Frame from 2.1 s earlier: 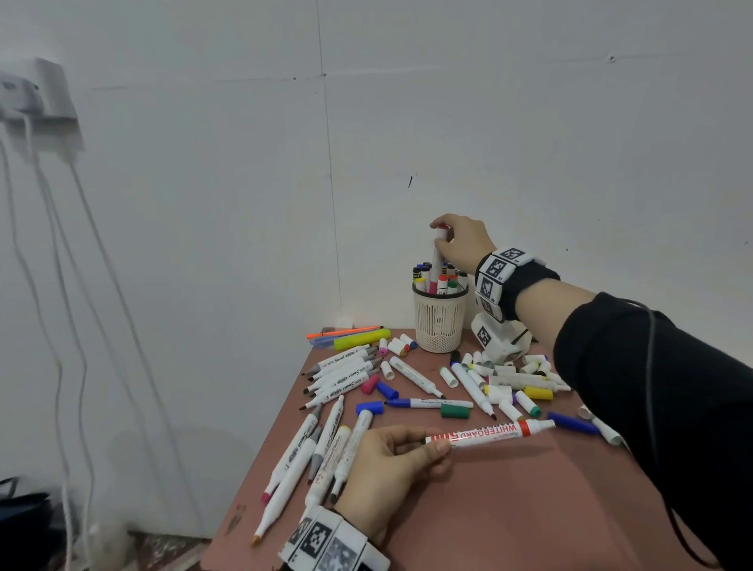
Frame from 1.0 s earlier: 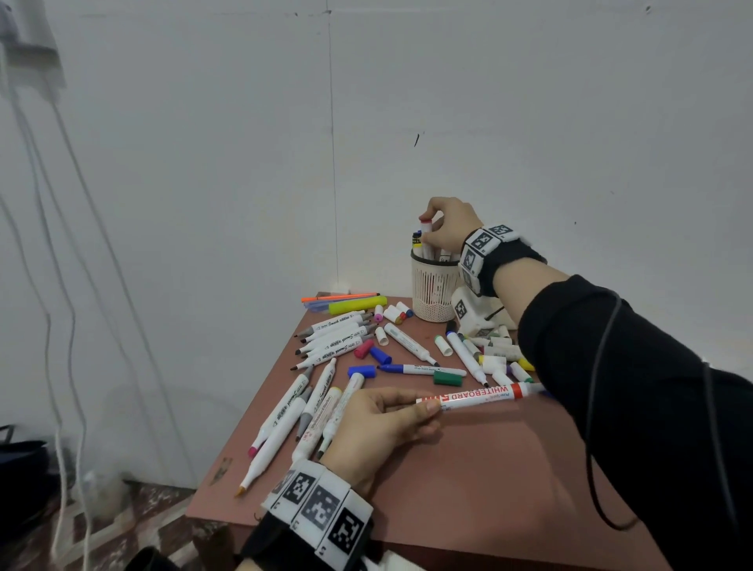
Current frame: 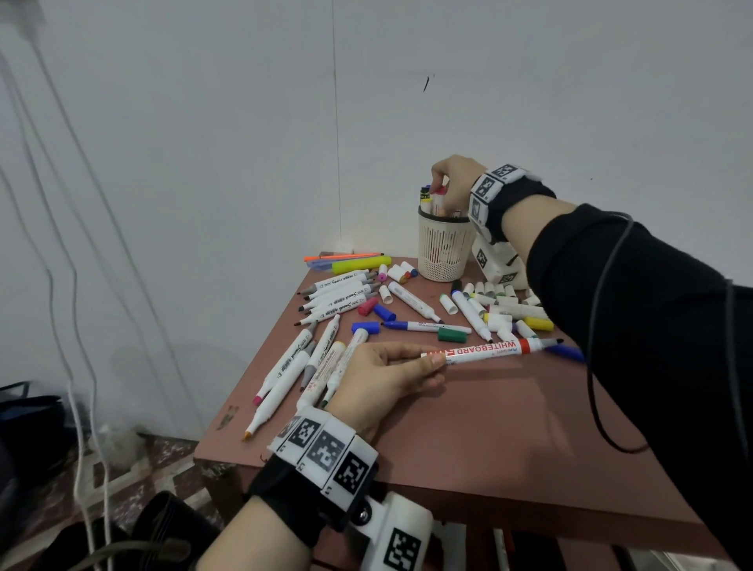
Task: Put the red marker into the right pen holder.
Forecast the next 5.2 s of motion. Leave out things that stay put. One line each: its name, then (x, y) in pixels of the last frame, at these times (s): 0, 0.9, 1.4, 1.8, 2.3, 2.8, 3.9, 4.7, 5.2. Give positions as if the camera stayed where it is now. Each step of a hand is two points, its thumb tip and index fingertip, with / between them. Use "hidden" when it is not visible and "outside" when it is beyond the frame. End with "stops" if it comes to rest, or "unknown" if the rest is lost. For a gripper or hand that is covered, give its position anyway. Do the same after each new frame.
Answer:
red-labelled whiteboard marker: (489, 351) (483, 345) (474, 354) (474, 353) (476, 352) (475, 349) (467, 344) (474, 351) (473, 358)
black marker cap: (455, 286) (455, 286) (455, 286) (455, 286) (455, 285) (471, 270) (576, 336) (565, 354) (550, 361)
left hand: (442, 357)/(444, 356) (440, 354)/(440, 351) (442, 360)/(437, 341) (441, 361)/(437, 341) (441, 359)/(437, 343) (440, 356)/(434, 341) (433, 353)/(434, 337) (436, 354)/(436, 339) (440, 367)/(440, 354)
right hand: (448, 205)/(437, 198) (451, 173)/(442, 162) (516, 315)/(492, 295) (505, 306)/(490, 295) (463, 283)/(448, 284) (477, 267)/(464, 265) (580, 341)/(586, 323) (557, 355)/(564, 332) (540, 363)/(543, 344)

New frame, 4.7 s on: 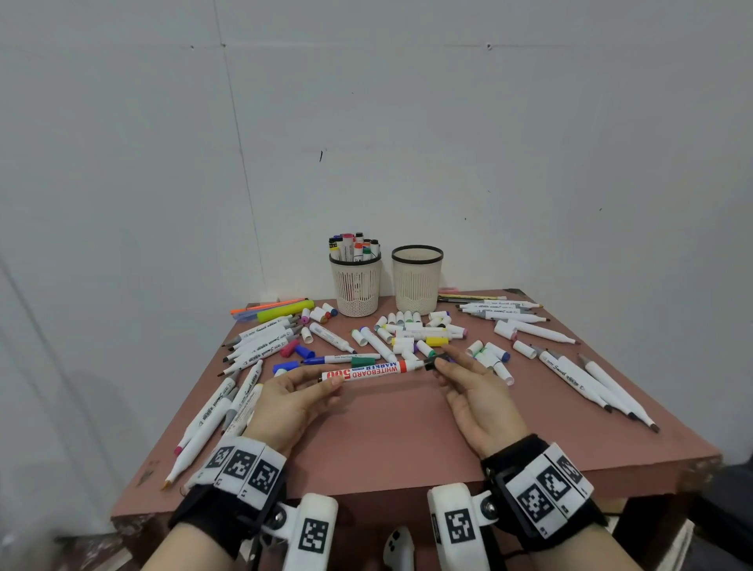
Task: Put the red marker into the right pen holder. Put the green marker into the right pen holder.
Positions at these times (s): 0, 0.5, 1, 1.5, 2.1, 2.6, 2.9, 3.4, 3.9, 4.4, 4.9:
red-labelled whiteboard marker: (372, 371) (372, 378) (380, 385) (369, 375) (357, 348) (358, 284) (386, 224) (429, 211) (417, 239) (413, 242) (419, 246)
black marker cap: (438, 361) (428, 369) (427, 375) (424, 373) (398, 359) (370, 344) (378, 265) (411, 238) hidden hidden hidden
white marker with green tip: (247, 409) (247, 409) (247, 409) (247, 409) (247, 409) (247, 409) (247, 409) (270, 402) (305, 376) (332, 354) (377, 409)
left hand: (340, 379)/(340, 366) (345, 390)/(345, 379) (344, 386)/(349, 397) (337, 379)/(336, 374) (340, 325)/(336, 298) (319, 308)/(319, 278) (273, 365)/(293, 358) (274, 373)/(300, 371) (289, 357)/(304, 346) (325, 348)/(326, 328) (344, 396)/(345, 393)
right hand: (436, 364)/(440, 344) (425, 373)/(426, 356) (424, 380)/(420, 367) (415, 377)/(420, 360) (374, 388)/(371, 362) (350, 302)/(352, 278) (383, 231)/(385, 211) (434, 210)/(434, 172) (414, 246)/(416, 224) (408, 243)/(407, 239) (401, 275)/(392, 271)

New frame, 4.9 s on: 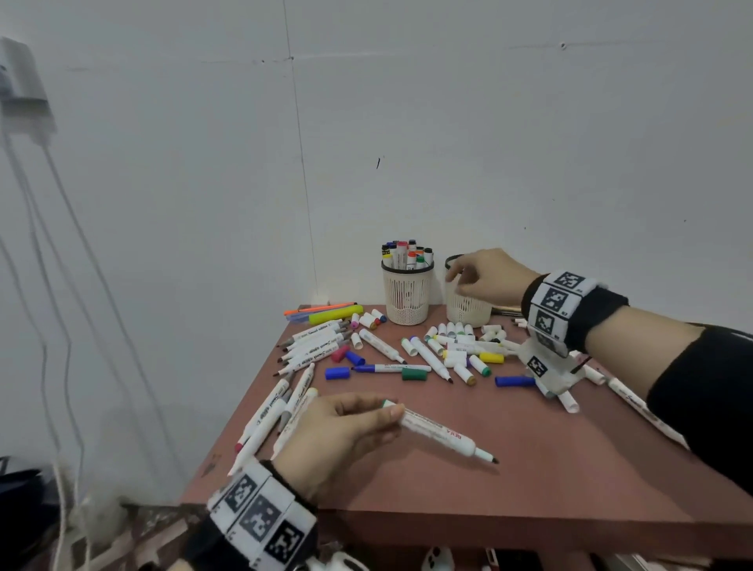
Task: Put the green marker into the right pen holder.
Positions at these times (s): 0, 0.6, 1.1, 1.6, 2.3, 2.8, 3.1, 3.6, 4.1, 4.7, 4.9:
white marker with green tip: (438, 432) (429, 410) (424, 410) (410, 389) (410, 385) (416, 390) (418, 395) (416, 403) (422, 401) (414, 390) (406, 375)
green marker cap: (414, 374) (411, 373) (418, 372) (472, 326) (494, 375) (479, 386) (470, 392) (468, 399) (475, 392) (451, 405) (441, 410)
left hand: (401, 413)/(401, 408) (385, 397)/(389, 395) (389, 399)/(386, 396) (375, 381)/(377, 377) (374, 380)/(374, 374) (380, 388)/(376, 375) (387, 396)/(385, 380) (390, 392)/(396, 404) (394, 397)/(401, 403) (389, 393)/(384, 360) (395, 368)/(395, 330)
right hand: (458, 287)/(448, 283) (412, 374)/(394, 366) (424, 380)/(404, 375) (475, 341)/(463, 310) (490, 378)/(502, 367) (473, 389)/(486, 375) (466, 399)/(480, 380) (461, 405)/(460, 396) (467, 398)/(470, 382) (446, 402)/(456, 386) (420, 419)/(420, 378)

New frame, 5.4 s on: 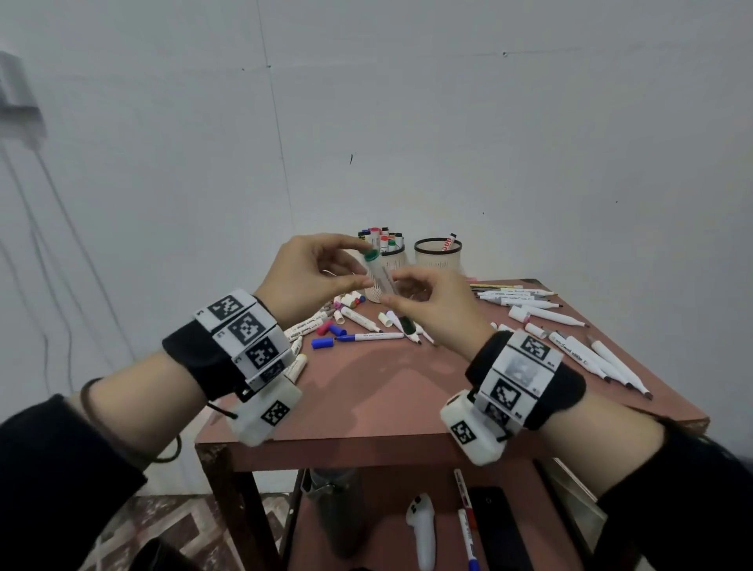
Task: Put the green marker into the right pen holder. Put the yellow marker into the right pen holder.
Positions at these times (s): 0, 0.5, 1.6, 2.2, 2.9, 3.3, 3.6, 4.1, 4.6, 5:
white marker with green tip: (384, 281) (438, 225) (446, 230) (451, 240) (456, 245) stops
green marker cap: (407, 325) (414, 256) hidden hidden hidden hidden hidden hidden hidden hidden
white marker with yellow tip: (296, 367) (296, 367) (387, 352) (398, 342) (387, 335) stops
yellow marker cap: (454, 323) (454, 323) (454, 323) (454, 323) (454, 323) (451, 323) (455, 326) (458, 282) (488, 324) (480, 334)
left hand: (373, 284)/(374, 249) (301, 343)/(325, 340) (367, 353)/(370, 338) (380, 352)/(377, 345) (366, 346)/(365, 335) (369, 347)/(370, 338) (370, 346)/(370, 338) (370, 348)/(370, 338) (368, 349)/(367, 335) (376, 347)/(368, 334)
right hand: (379, 296)/(380, 275) (430, 232)/(442, 181) (451, 227)/(447, 214) (450, 239)/(446, 236) (458, 305)/(447, 305) (460, 327)/(449, 320) (466, 334)/(453, 319) (461, 297)/(453, 276) (477, 327)/(491, 314) (474, 336)/(482, 320)

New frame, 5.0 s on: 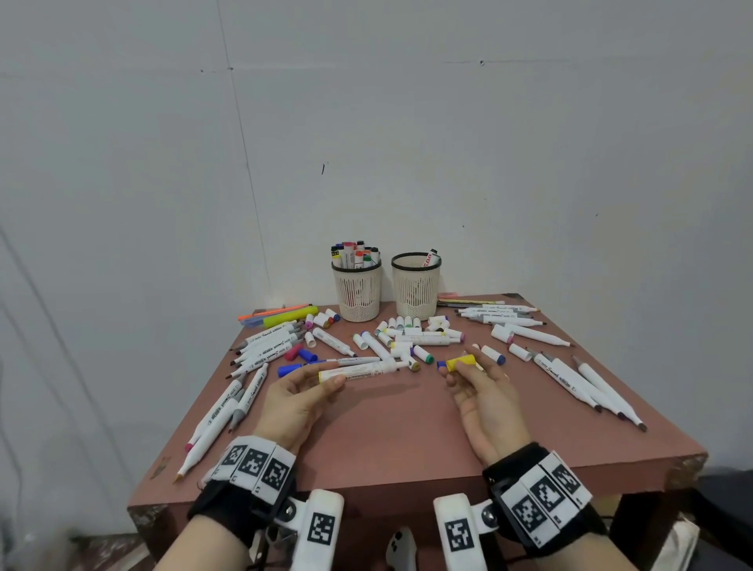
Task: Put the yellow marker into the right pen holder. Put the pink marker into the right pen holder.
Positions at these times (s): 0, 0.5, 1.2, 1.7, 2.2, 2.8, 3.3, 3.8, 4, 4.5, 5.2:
white marker with yellow tip: (362, 371) (371, 377) (377, 388) (376, 393) (372, 381) (369, 342) (362, 236) (395, 229) (404, 234) (410, 248) (411, 261)
yellow marker cap: (461, 361) (437, 370) (426, 383) (425, 386) (421, 382) (403, 377) (380, 264) (406, 250) (408, 256) hidden hidden
white marker with pink tip: (428, 338) (428, 338) (428, 338) (428, 338) (428, 338) (428, 338) (428, 338) (426, 340) (425, 344) (422, 313) (446, 324)
left hand: (345, 381)/(339, 363) (351, 391)/(343, 366) (355, 395)/(356, 388) (353, 381)/(349, 404) (345, 378)/(340, 370) (351, 317)/(347, 298) (356, 214)/(350, 204) (390, 212)/(387, 204) (403, 219)/(401, 209) (415, 248)/(412, 236) (345, 314)/(354, 308)
right hand: (455, 363)/(463, 345) (434, 372)/(438, 355) (415, 389)/(420, 376) (410, 392)/(417, 381) (409, 386)/(415, 371) (403, 389)/(401, 364) (427, 321)/(411, 314) (426, 336)/(413, 331) (426, 341)/(411, 333) (426, 311)/(410, 299) (447, 316)/(438, 308)

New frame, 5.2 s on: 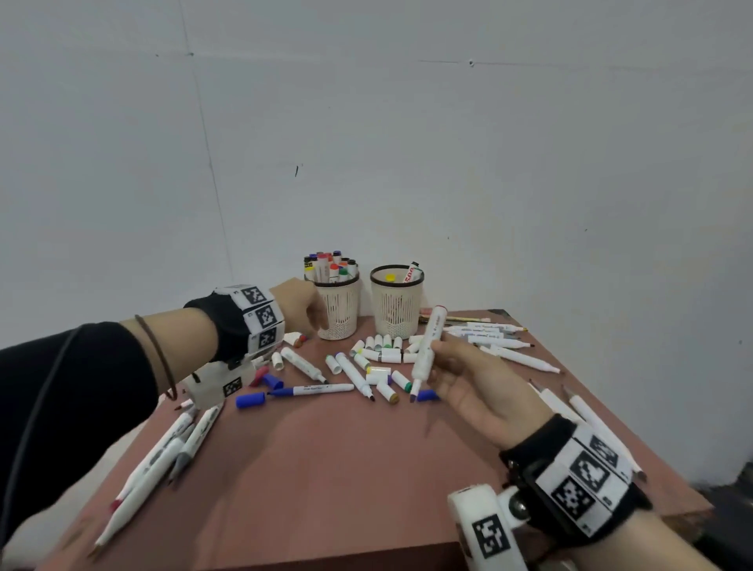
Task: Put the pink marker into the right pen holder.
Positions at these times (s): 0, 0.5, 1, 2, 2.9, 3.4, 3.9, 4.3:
white marker with pink tip: (427, 351) (425, 375) (421, 381) (422, 379) (423, 382) (423, 379) (427, 379) (430, 377)
pink marker cap: (259, 376) hidden hidden (254, 376) (271, 379) (320, 350) (358, 410) (366, 419)
left hand: (316, 336)/(326, 328) (263, 392)/(282, 370) (273, 383)/(284, 374) (260, 360)/(253, 353) (277, 385)/(270, 358) (321, 359)/(324, 352) (357, 418)/(361, 405) (366, 429)/(371, 411)
right hand: (428, 346)/(419, 337) (426, 375)/(430, 359) (425, 381)/(426, 357) (425, 382)/(422, 357) (427, 383)/(426, 359) (424, 378)/(428, 362) (428, 378)/(447, 349) (431, 378)/(453, 349)

